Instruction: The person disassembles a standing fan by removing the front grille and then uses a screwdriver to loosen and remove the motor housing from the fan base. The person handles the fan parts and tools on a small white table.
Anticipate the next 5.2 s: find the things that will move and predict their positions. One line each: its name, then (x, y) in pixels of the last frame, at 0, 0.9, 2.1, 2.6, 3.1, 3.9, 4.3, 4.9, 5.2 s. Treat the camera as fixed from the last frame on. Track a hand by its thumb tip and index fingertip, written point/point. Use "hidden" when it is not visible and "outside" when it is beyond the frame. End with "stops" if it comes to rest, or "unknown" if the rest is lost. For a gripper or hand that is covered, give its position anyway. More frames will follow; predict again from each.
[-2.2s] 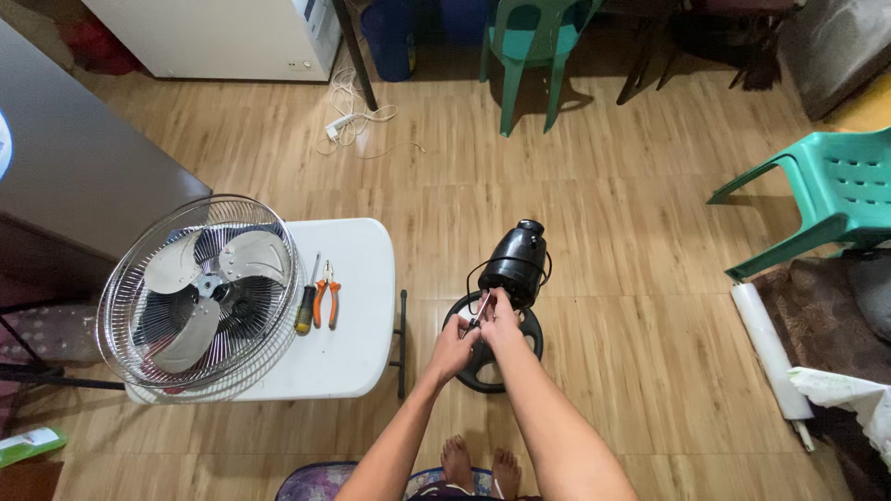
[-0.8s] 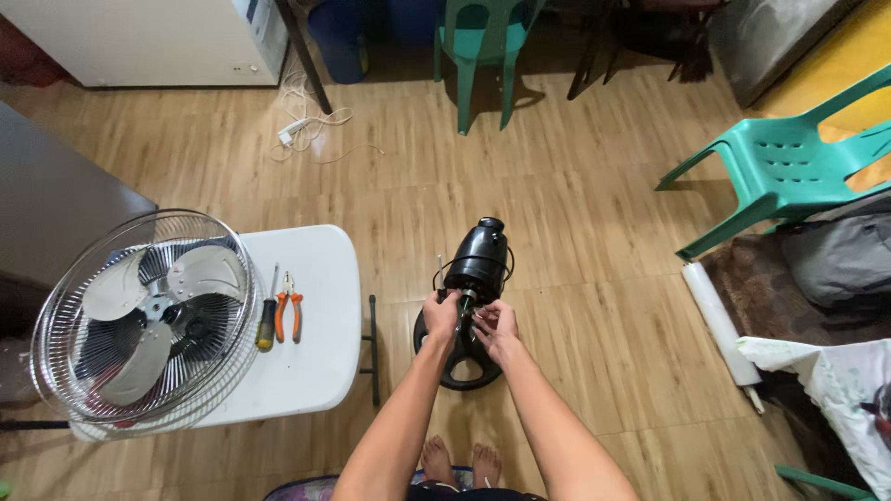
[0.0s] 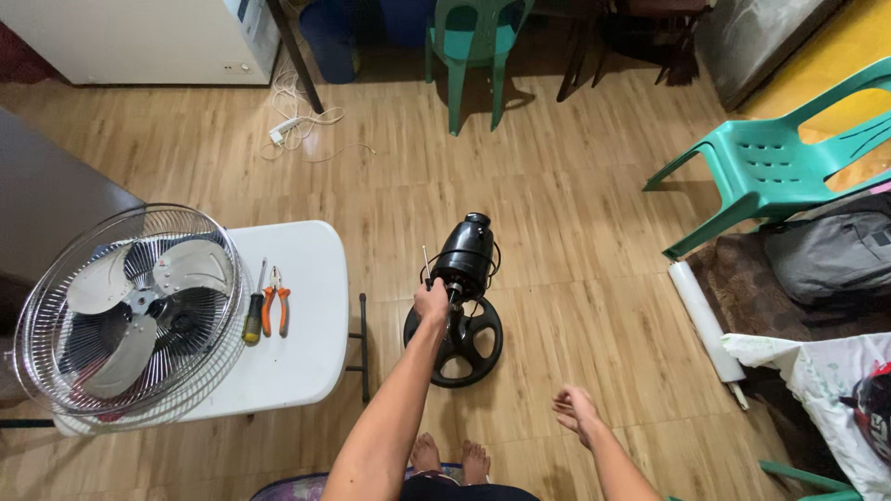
right hand: (557, 389)/(556, 392) (550, 419)/(551, 414) (548, 420)/(548, 414) (484, 320)/(477, 313) (466, 306)/(463, 303) (465, 298)/(463, 296) stops

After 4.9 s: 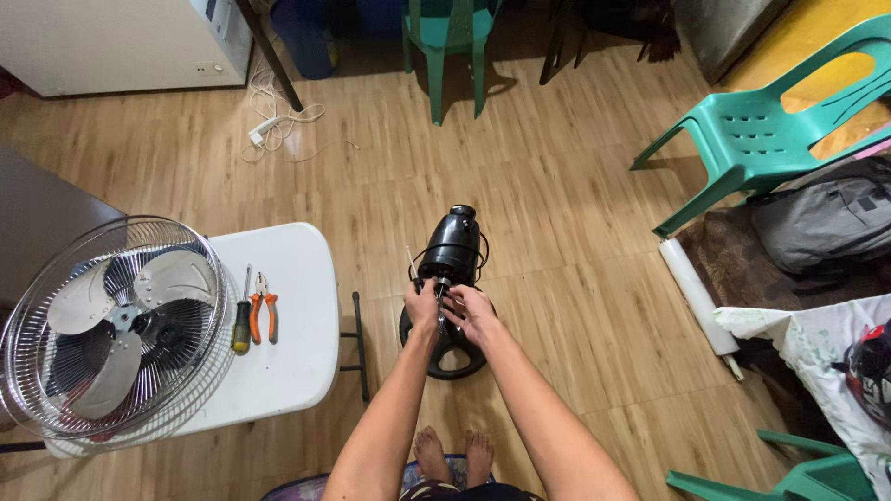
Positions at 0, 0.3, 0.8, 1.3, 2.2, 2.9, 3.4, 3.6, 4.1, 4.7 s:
black-handled screwdriver: (416, 280) (414, 280) (416, 281) (399, 295) (316, 352) (192, 399) (162, 385) (165, 377) (180, 385) (322, 335)
left hand: (431, 278)/(430, 282) (428, 278)/(431, 284) (427, 279)/(432, 285) (413, 294)/(411, 300) (312, 332)/(327, 324) (185, 377)/(209, 357) (163, 365)/(188, 353) (168, 358)/(186, 352) (185, 368)/(201, 365) (322, 338)/(335, 350)
right hand: (454, 289)/(452, 290) (454, 290)/(453, 291) (452, 290)/(451, 290) (463, 292)/(470, 294) (340, 329)/(346, 324) (257, 333)/(263, 335) (245, 321)/(253, 314) (245, 312)/(246, 314) (240, 313)/(242, 310) (374, 317)/(375, 314)

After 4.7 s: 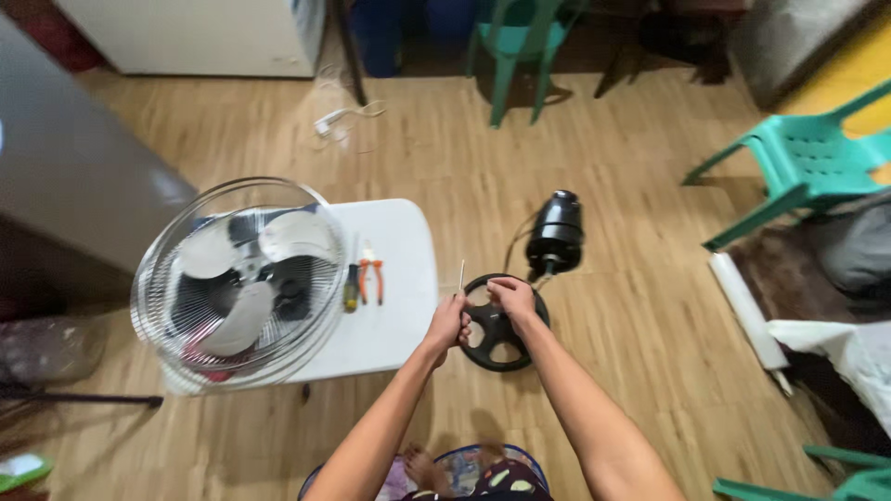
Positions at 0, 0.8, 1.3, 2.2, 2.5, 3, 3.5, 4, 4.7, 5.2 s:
black-handled screwdriver: (459, 292) (557, 290) (562, 290) (564, 287) (560, 290) (568, 295) (567, 293) (559, 299) (568, 293) (567, 298)
left hand: (460, 294)/(470, 307) (561, 297)/(557, 301) (566, 298)/(560, 297) (569, 292)/(560, 305) (557, 284)/(568, 306) (562, 290)/(564, 303) (571, 296)/(566, 304) (570, 302)/(568, 310) (566, 298)/(566, 308) (578, 299)/(562, 302)
right hand: (491, 285)/(490, 283) (557, 280)/(547, 280) (556, 281)/(547, 285) (582, 277)/(581, 228) (577, 284)/(580, 230) (577, 276)/(584, 231) (592, 278)/(582, 229) (596, 272)/(578, 233) (595, 276)/(581, 234) (597, 273)/(586, 233)

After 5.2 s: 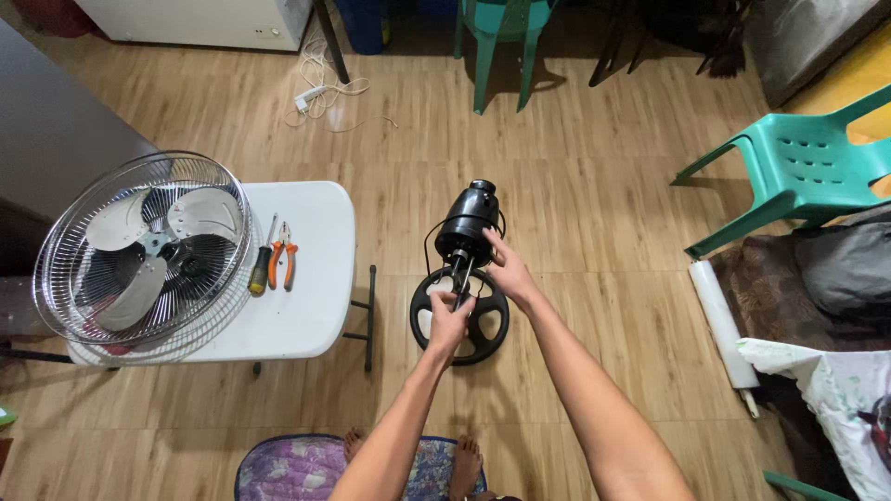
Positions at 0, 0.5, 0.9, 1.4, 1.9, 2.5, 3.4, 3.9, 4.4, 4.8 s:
black-handled screwdriver: (459, 296) (464, 297) (457, 293) (454, 293) (458, 294) (463, 289) (463, 286) (460, 288) (448, 320) (397, 313)
left hand: (468, 299)/(455, 300) (455, 289)/(461, 302) (462, 299)/(457, 298) (461, 298)/(457, 298) (462, 302)/(450, 304) (458, 296)/(466, 303) (459, 295)/(464, 303) (456, 295)/(454, 298) (457, 329)/(446, 346) (408, 309)/(408, 298)
right hand: (491, 273)/(485, 230) (472, 269)/(468, 270) (469, 263)/(470, 266) (470, 260)/(469, 265) (464, 263)/(462, 269) (480, 262)/(478, 267) (479, 260)/(476, 267) (479, 261)/(477, 266) (475, 281)/(473, 287) (424, 309)/(421, 313)

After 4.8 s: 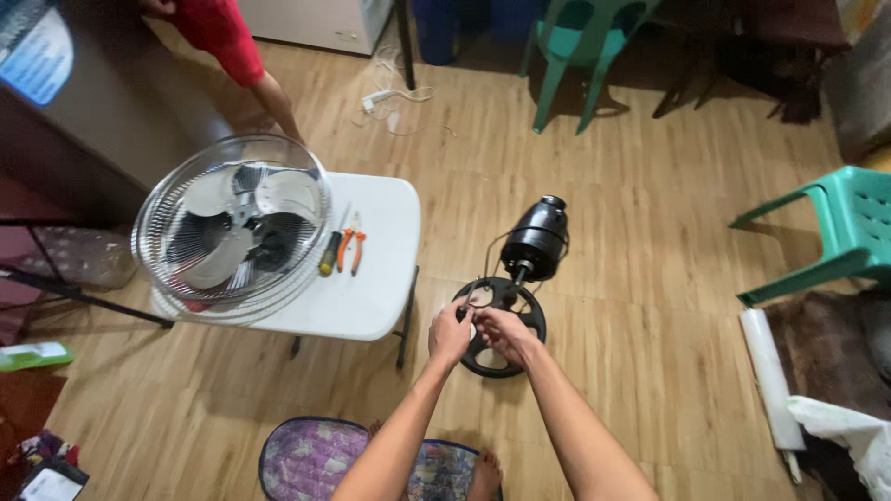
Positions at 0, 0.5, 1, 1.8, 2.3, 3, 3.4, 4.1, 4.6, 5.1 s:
black-handled screwdriver: (462, 310) (354, 315) (303, 313) (352, 273) (354, 280) (351, 298) stops
black fan motor housing: (536, 239) (536, 239) (536, 239) (536, 239) (536, 239) (536, 239) (542, 239) (543, 236) (534, 242) (525, 254)
left hand: (472, 309)/(472, 298) (358, 316)/(362, 307) (306, 312)/(312, 310) (357, 286)/(350, 277) (366, 303)/(363, 295) (515, 260)/(511, 238) (522, 262)/(512, 240) (506, 258)/(514, 244) (541, 250)/(515, 215) (536, 258)/(500, 224)
right hand: (481, 311)/(477, 315) (375, 277)/(381, 279) (355, 248)/(363, 249) (432, 287)/(436, 281) (394, 283)/(403, 260) (543, 275)/(575, 261) (534, 285)/(561, 263) (530, 247)/(563, 274) (528, 257)/(545, 272) (518, 271)/(546, 293)

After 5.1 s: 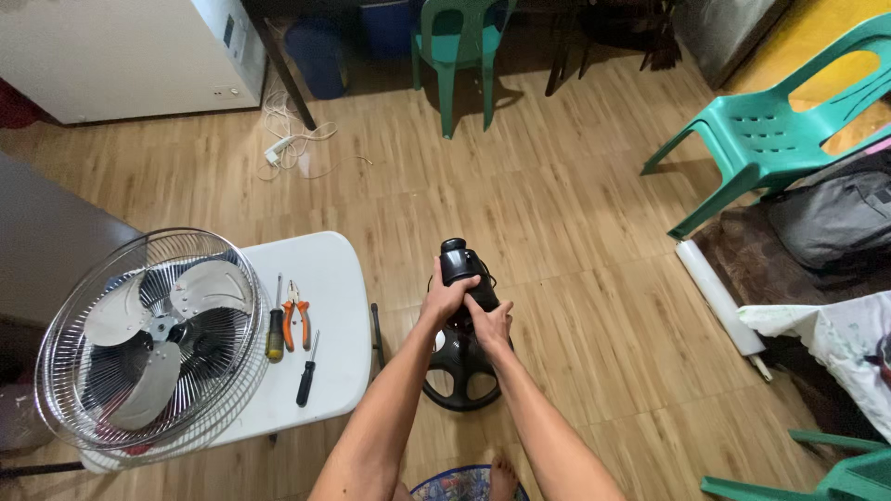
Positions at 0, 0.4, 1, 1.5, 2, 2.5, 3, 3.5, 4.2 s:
right hand: (464, 297)/(497, 306) (459, 306)/(502, 309) (451, 319)/(512, 301) (462, 326)/(495, 297) (455, 328)/(494, 297) (474, 306)/(467, 309) (492, 297)/(467, 299) stops

